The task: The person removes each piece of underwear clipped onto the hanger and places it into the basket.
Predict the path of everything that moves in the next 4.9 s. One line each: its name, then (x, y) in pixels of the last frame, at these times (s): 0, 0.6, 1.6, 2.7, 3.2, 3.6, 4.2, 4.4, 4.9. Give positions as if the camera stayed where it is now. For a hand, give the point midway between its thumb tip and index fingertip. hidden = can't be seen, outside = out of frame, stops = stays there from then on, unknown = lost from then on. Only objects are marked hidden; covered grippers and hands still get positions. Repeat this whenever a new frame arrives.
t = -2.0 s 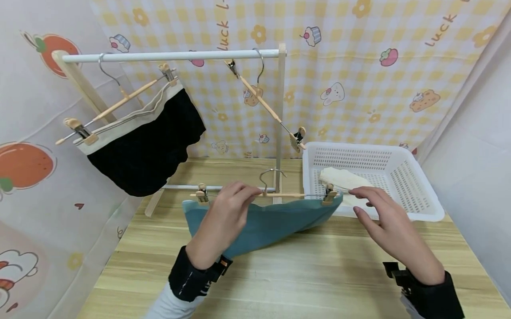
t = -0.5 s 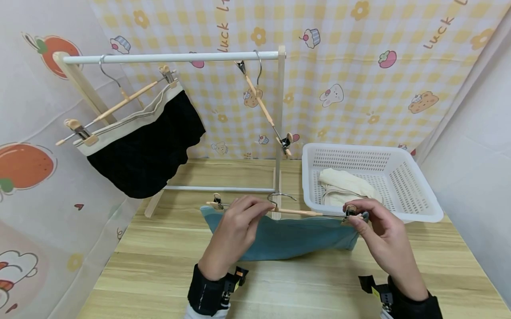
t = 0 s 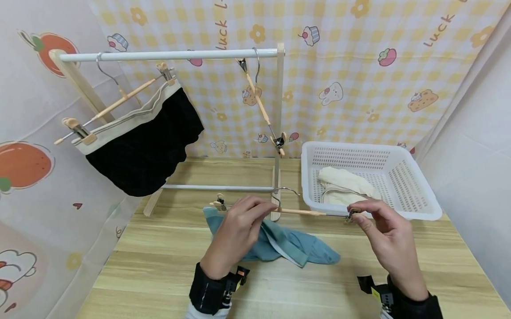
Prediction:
teal underwear: (279, 244) (279, 243) (284, 248) (282, 240) (277, 237) (275, 237) (273, 237) (272, 236) (276, 241)
wooden clip hanger: (279, 209) (278, 209) (292, 213) (307, 209) (313, 205) (315, 204) (316, 202) stops
left hand: (271, 211) (270, 212) (282, 216) (277, 204) (254, 186) (253, 191) stops
right hand: (353, 213) (348, 211) (293, 215) (306, 211) (311, 207) (312, 207) (313, 205) stops

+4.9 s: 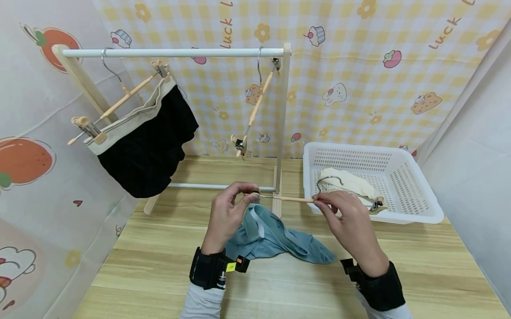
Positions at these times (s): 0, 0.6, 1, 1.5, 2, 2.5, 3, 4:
teal underwear: (278, 239) (278, 239) (278, 239) (278, 239) (278, 239) (278, 239) (278, 239) (313, 243)
wooden clip hanger: (317, 200) (319, 200) (317, 201) (309, 206) (305, 206) (298, 203) (290, 197) (291, 199)
left hand: (254, 194) (256, 189) (263, 190) (297, 202) (301, 208) (295, 203) (287, 198) (288, 200)
right hand: (313, 203) (316, 203) (314, 205) (308, 208) (307, 210) (310, 209) (288, 222) (259, 238)

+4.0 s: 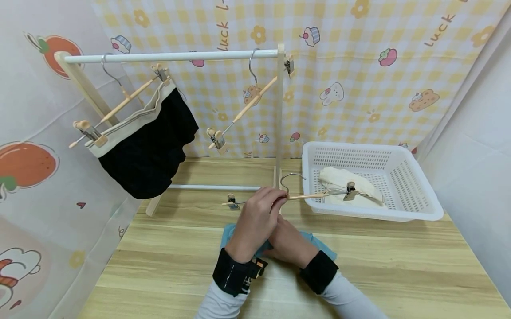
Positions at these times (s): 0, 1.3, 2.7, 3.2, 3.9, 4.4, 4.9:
teal underwear: (310, 241) (275, 242) (368, 168) (369, 148) (347, 181) stops
wooden clip hanger: (288, 198) (284, 197) (278, 193) (278, 195) (278, 195) (272, 193) (245, 183)
left hand: (285, 199) (281, 197) (274, 195) (274, 196) (275, 196) (268, 194) (240, 183)
right hand: (258, 237) (281, 229) (374, 146) (376, 127) (367, 148) (357, 159) (349, 183)

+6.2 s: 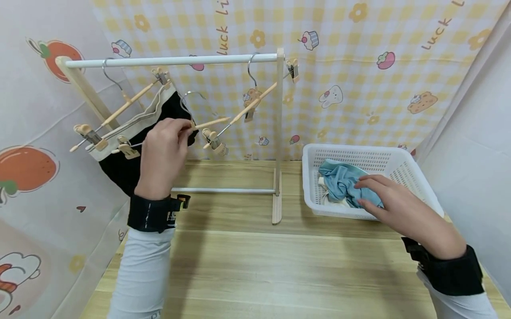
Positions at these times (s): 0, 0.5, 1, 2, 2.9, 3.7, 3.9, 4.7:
black boxer briefs with beige waistband: (134, 161) (134, 161) (134, 161) (134, 161) (134, 161) (158, 147) (158, 146) (161, 149)
wooden clip hanger: (195, 128) (192, 102) (202, 93) (209, 103) stops
left hand: (187, 126) (186, 100) (199, 90) (199, 98) (121, 92) (119, 104) (116, 104) (109, 96)
right hand: (355, 196) (354, 198) (357, 200) (353, 206) (354, 208) (354, 214) (351, 219) (335, 218)

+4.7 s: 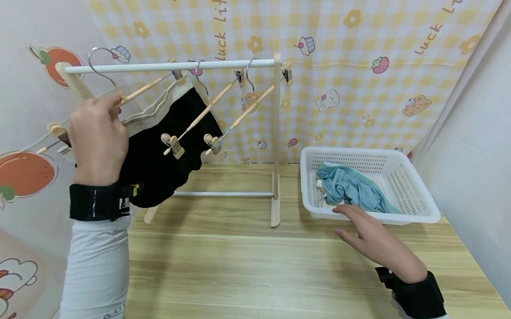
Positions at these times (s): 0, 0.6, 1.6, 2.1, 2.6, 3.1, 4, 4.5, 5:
black boxer briefs with beige waistband: (160, 152) (174, 176) (220, 203) (228, 203) (257, 215) (288, 228) (297, 238) (300, 238) (301, 248)
wooden clip hanger: (121, 102) (150, 139) (217, 181) (224, 191) (256, 195) (284, 208) (285, 211) (286, 214) (288, 214)
left hand: (109, 101) (138, 143) (205, 186) (213, 196) (242, 201) (270, 209) (273, 212) stops
right hand: (332, 220) (334, 223) (335, 223) (332, 220) (335, 213) (344, 200) (345, 211) (348, 215) (350, 216)

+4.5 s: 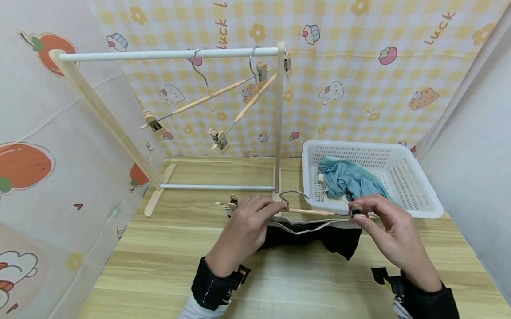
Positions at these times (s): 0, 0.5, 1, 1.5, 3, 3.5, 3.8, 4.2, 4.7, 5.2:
black boxer briefs with beige waistband: (302, 235) (303, 245) (280, 268) (277, 267) (284, 271) (284, 271) (282, 271) (278, 267) stops
wooden clip hanger: (287, 210) (290, 210) (289, 209) (287, 208) (305, 214) (307, 214) (311, 214) (315, 212) (321, 209) (321, 209)
left hand: (276, 210) (277, 211) (277, 209) (276, 208) (295, 216) (297, 218) (293, 213) (276, 200) (268, 200) (266, 202)
right hand: (352, 212) (354, 214) (354, 211) (350, 207) (303, 214) (306, 216) (309, 216) (312, 216) (317, 213) (318, 213)

